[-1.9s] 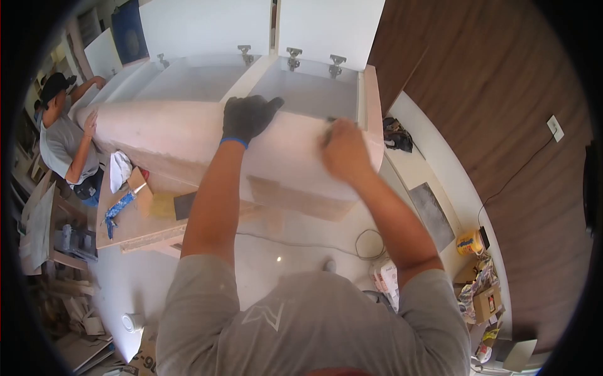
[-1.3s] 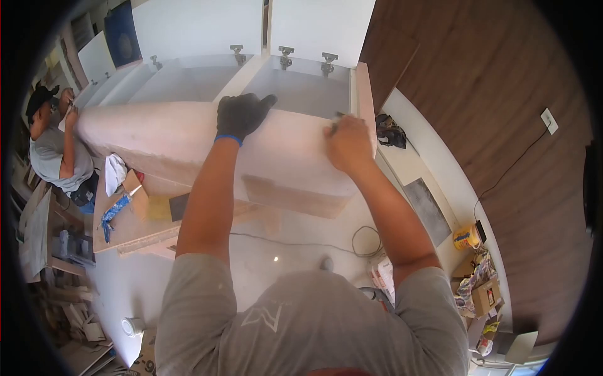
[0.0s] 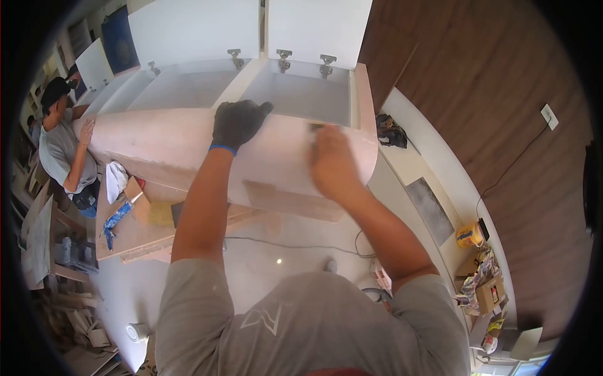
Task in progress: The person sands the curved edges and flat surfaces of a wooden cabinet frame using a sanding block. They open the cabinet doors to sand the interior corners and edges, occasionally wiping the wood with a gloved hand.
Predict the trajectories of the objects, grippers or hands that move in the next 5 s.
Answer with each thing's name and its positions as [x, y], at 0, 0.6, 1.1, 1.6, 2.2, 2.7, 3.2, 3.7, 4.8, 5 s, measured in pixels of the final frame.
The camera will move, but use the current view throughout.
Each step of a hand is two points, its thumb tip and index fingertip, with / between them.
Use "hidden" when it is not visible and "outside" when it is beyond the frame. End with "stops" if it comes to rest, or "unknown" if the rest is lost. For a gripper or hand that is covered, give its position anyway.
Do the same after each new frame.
sanding block wrapped in gray sandpaper: [323, 140] [363, 153] [363, 141] [362, 142] [358, 155] [365, 131] [354, 153] [367, 129] [270, 126] [326, 139]
left hand: [266, 111]/[257, 114] [264, 108]/[259, 108] [263, 111]/[261, 110] [263, 108]/[261, 107] [262, 106]/[262, 105] [259, 110]/[260, 108] [263, 108]/[262, 106] [257, 112]/[260, 109] [252, 106]/[255, 100] [202, 154]/[205, 134]
right hand: [313, 151]/[324, 130] [349, 163]/[365, 143] [347, 155]/[363, 137] [347, 149]/[362, 132] [343, 167]/[360, 146] [351, 138]/[366, 122] [342, 154]/[358, 136] [357, 132]/[368, 123] [261, 142]/[273, 117] [313, 154]/[324, 126]

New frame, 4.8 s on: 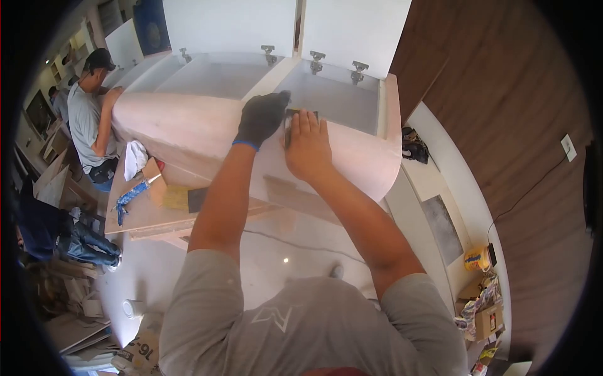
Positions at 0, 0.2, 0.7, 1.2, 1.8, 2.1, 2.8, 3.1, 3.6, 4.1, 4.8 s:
sanding block wrapped in gray sandpaper: [298, 126] [352, 145] [228, 114] [201, 110] [193, 115] [192, 115] [247, 122] [312, 143] [276, 134] [282, 132] [291, 207]
left hand: [282, 104]/[285, 98] [227, 145]/[233, 126] [256, 274]/[254, 280] [233, 321]/[241, 331] [240, 316]/[243, 323] [255, 319]/[257, 325] [258, 252]/[256, 253] [265, 259]/[263, 263] [253, 270]/[249, 275] [250, 288]/[247, 294] [283, 220]/[273, 192]
right hand: [288, 141]/[302, 118] [337, 159]/[352, 133] [219, 131]/[226, 105] [192, 122]/[196, 100] [191, 129]/[186, 108] [188, 127]/[188, 104] [245, 138]/[247, 111] [302, 160]/[305, 129] [267, 148]/[269, 119] [275, 147]/[279, 118] [290, 204]/[297, 203]

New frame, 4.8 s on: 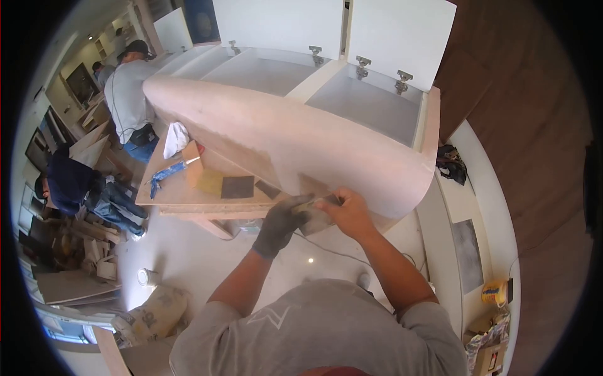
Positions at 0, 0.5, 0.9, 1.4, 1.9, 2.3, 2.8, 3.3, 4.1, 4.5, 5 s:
sanding block wrapped in gray sandpaper: [318, 207] [371, 192] hidden hidden hidden hidden hidden hidden hidden hidden hidden
left hand: [308, 218]/[305, 190] [373, 207]/[369, 168] [372, 172]/[387, 137] [310, 146]/[312, 113] [292, 139]/[305, 111] [265, 133]/[270, 106] [297, 129]/[318, 109] [251, 111]/[256, 95] [316, 144]/[338, 118] [357, 162]/[377, 135] [386, 178]/[400, 146]
right hand: [318, 204]/[325, 204] [373, 170]/[374, 170] [409, 124]/[407, 124] [401, 134]/[404, 133] [401, 130]/[404, 130] [405, 127]/[409, 128] [405, 126]/[411, 127] [407, 129]/[411, 128] [405, 128]/[409, 129] [405, 104]/[408, 104] [397, 109]/[401, 108]

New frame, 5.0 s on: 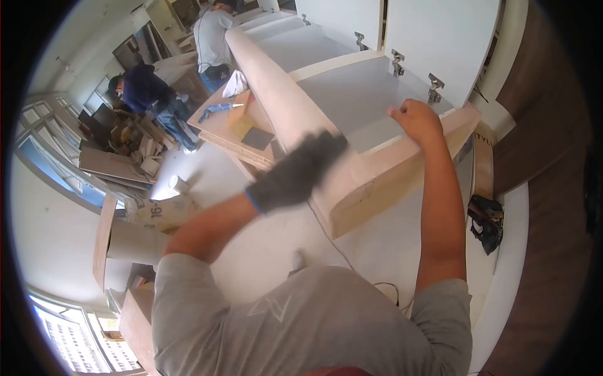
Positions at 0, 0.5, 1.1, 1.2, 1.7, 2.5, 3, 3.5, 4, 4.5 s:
sanding block wrapped in gray sandpaper: hidden [353, 183] [355, 189] [356, 190] [357, 195] [352, 197] [348, 198] [351, 191] [354, 185] [360, 197]
left hand: [316, 170]/[342, 142] [374, 213]/[372, 162] [393, 205]/[392, 157] [387, 210]/[387, 160] [368, 226]/[374, 179] [388, 210]/[389, 165] [368, 221]/[371, 181] [363, 215]/[375, 178] [370, 206]/[376, 170] [374, 201]/[377, 176]
right hand: [391, 109]/[406, 113] [389, 108]/[401, 113] [406, 108]/[421, 115] [409, 109]/[423, 117] [407, 104]/[422, 112] [408, 107]/[422, 114] [409, 111]/[421, 113] [387, 113]/[403, 119] [389, 111]/[404, 116] [381, 110]/[396, 112]

